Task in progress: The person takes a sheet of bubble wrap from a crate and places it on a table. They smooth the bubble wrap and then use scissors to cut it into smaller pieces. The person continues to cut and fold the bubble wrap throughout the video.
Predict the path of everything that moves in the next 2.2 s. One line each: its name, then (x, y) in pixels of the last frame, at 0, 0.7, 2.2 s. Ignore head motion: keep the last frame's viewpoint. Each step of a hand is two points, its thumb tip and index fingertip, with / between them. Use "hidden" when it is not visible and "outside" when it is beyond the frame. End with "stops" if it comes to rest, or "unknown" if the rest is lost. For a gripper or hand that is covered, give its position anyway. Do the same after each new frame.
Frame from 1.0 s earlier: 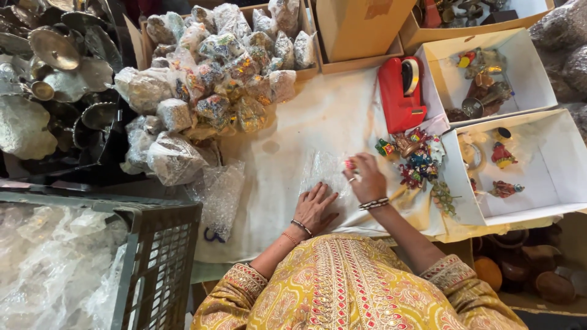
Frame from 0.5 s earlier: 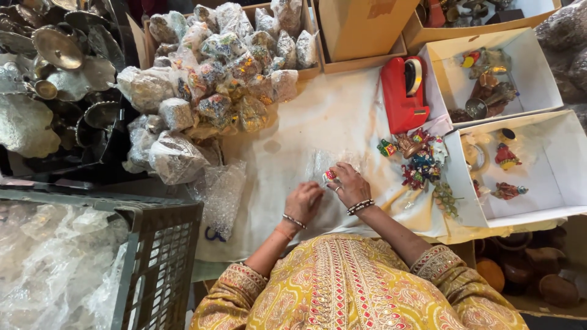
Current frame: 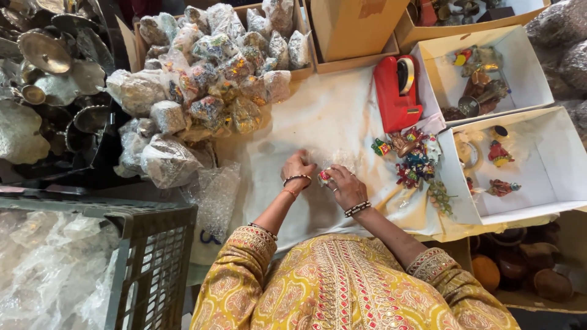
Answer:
left hand: (313, 166)/(306, 154) (328, 187)/(331, 182) (326, 178)/(323, 166)
right hand: (330, 184)/(326, 171) (343, 186)/(343, 173) (328, 173)/(331, 172)

